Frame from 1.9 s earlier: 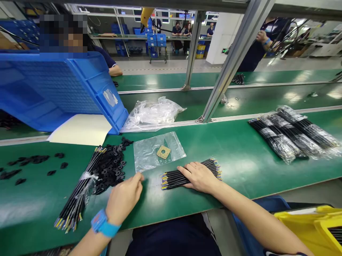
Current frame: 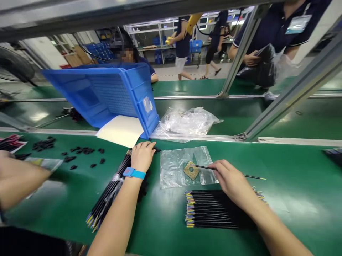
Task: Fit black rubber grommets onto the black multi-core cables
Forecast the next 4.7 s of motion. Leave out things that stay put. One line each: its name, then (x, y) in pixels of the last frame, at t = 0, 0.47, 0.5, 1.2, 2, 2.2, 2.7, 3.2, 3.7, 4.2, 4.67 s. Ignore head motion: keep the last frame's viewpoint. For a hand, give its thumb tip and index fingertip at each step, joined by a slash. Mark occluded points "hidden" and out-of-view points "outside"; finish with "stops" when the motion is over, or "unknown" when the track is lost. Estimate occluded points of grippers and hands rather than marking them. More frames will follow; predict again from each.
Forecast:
black multi-core cable: (228, 172) (229, 178) (229, 177) (227, 178) (220, 184) (220, 184) (225, 189) (219, 196) (218, 198) (217, 199) (228, 173)
black rubber grommet: hidden hidden hidden (177, 167) (184, 175) (184, 175) (192, 187) (197, 192) (198, 194) (197, 196) (207, 170)
left hand: (152, 149)/(154, 144) (156, 151)/(156, 152) (157, 151)/(157, 151) (180, 167)/(176, 166) (187, 175)/(184, 173) (188, 175)/(184, 173) (195, 189)/(192, 183) (200, 196)/(198, 191) (200, 197)/(199, 192) (199, 197)/(199, 193) (162, 164)/(158, 155)
right hand: (215, 170)/(208, 169) (213, 173)/(205, 173) (212, 173)/(205, 174) (216, 173)/(205, 167) (217, 184)/(206, 176) (219, 184)/(206, 177) (220, 194)/(206, 186) (206, 192)/(203, 191) (203, 193)/(200, 193) (202, 192)/(199, 194) (216, 171)/(212, 169)

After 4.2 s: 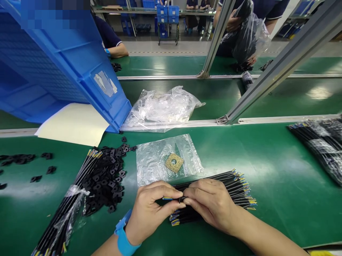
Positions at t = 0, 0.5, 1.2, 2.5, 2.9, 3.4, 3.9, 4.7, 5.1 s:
black multi-core cable: (204, 196) (213, 163) (218, 143) stops
black rubber grommet: (181, 200) (191, 165) (197, 140) stops
black multi-core cable: hidden hidden hidden (212, 168) (212, 172) (209, 178) (218, 179) (203, 209) (203, 204)
black rubber grommet: hidden hidden hidden (141, 155) (147, 159) (164, 170) (168, 173) (179, 198) (180, 200)
left hand: (184, 201)/(183, 197) (134, 168)/(128, 157) (133, 152)/(137, 148) (144, 160)/(140, 150) (149, 162)/(147, 154) (163, 171)/(164, 165) (171, 178)/(169, 169) (187, 206)/(183, 191) (188, 209)/(185, 194)
right hand: (186, 198)/(184, 197) (202, 165)/(197, 163) (192, 183)/(191, 183) (192, 168)/(188, 170) (192, 167)/(187, 168) (197, 174)/(186, 171) (198, 186)/(184, 177) (187, 197)/(181, 197) (186, 200)/(181, 200)

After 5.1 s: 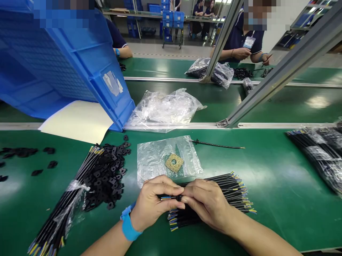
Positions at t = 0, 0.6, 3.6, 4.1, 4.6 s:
black multi-core cable: (203, 197) (225, 151) (216, 149) stops
black rubber grommet: (179, 198) (198, 149) hidden (192, 145) (192, 145)
clear bag with yellow square pad: hidden hidden (54, 186) (42, 181) (169, 154)
left hand: (186, 206)/(184, 192) (112, 151)/(112, 146) outside unknown
right hand: (185, 197)/(180, 198) (201, 151)/(198, 150) (44, 211)/(96, 187) (118, 160)/(125, 165) (207, 139)/(210, 141)

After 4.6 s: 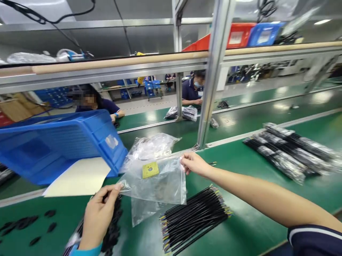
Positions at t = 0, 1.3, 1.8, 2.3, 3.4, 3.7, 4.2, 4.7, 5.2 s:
clear bag with yellow square pad: (155, 181) (214, 131) (203, 127) (189, 121) (189, 121) (189, 121) (189, 121) (189, 121) hidden
black multi-core cable: hidden hidden hidden hidden hidden (187, 190) (194, 185) (186, 184) (184, 185)
black rubber grommet: hidden hidden hidden hidden (145, 189) (144, 191) (146, 189) (149, 189) (155, 192)
left hand: (122, 185)/(120, 189) (215, 148)/(212, 145) unknown
right hand: (179, 162)/(181, 163) (216, 124)/(218, 123) unknown

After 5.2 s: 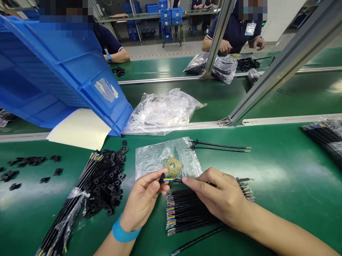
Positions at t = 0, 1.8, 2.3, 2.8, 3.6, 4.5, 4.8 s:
black multi-core cable: (208, 180) (206, 200) (219, 152) (219, 149) hidden hidden hidden
black rubber grommet: (162, 178) (182, 199) (201, 151) (200, 148) hidden hidden hidden
black rubber grommet: hidden hidden hidden hidden (179, 195) (198, 148) (192, 148)
left hand: (159, 180)/(164, 170) (187, 205)/(183, 194) unknown
right hand: (198, 183)/(185, 179) (184, 197)/(182, 198) (203, 155)/(202, 152) (204, 149)/(203, 149) unknown

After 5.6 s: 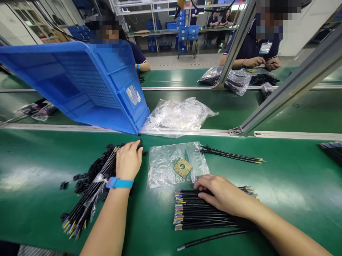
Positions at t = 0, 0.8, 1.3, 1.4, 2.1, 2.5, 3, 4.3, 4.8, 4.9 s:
black multi-core cable: hidden hidden hidden hidden (221, 175) (219, 174) (226, 175) (237, 179) (234, 180) (231, 182)
black rubber grommet: hidden hidden hidden hidden (135, 133) (132, 133) (164, 149) (183, 168) (184, 173) (188, 177)
left hand: (141, 147)/(140, 141) (137, 128)/(132, 124) (134, 130)/(130, 126) (135, 131)/(131, 128) (138, 135)/(135, 132) (137, 130)/(134, 129) (168, 153)/(162, 144) (184, 168)/(185, 165) (188, 175)/(186, 168) (191, 178)/(190, 170)
right hand: (202, 192)/(198, 193) (201, 192)/(196, 195) (199, 189)/(198, 195) (199, 189)/(199, 195) (205, 173)/(197, 173) (206, 173)/(197, 172) (206, 174)/(199, 173) (219, 184)/(202, 169) (218, 180)/(205, 171) (215, 182)/(204, 174)

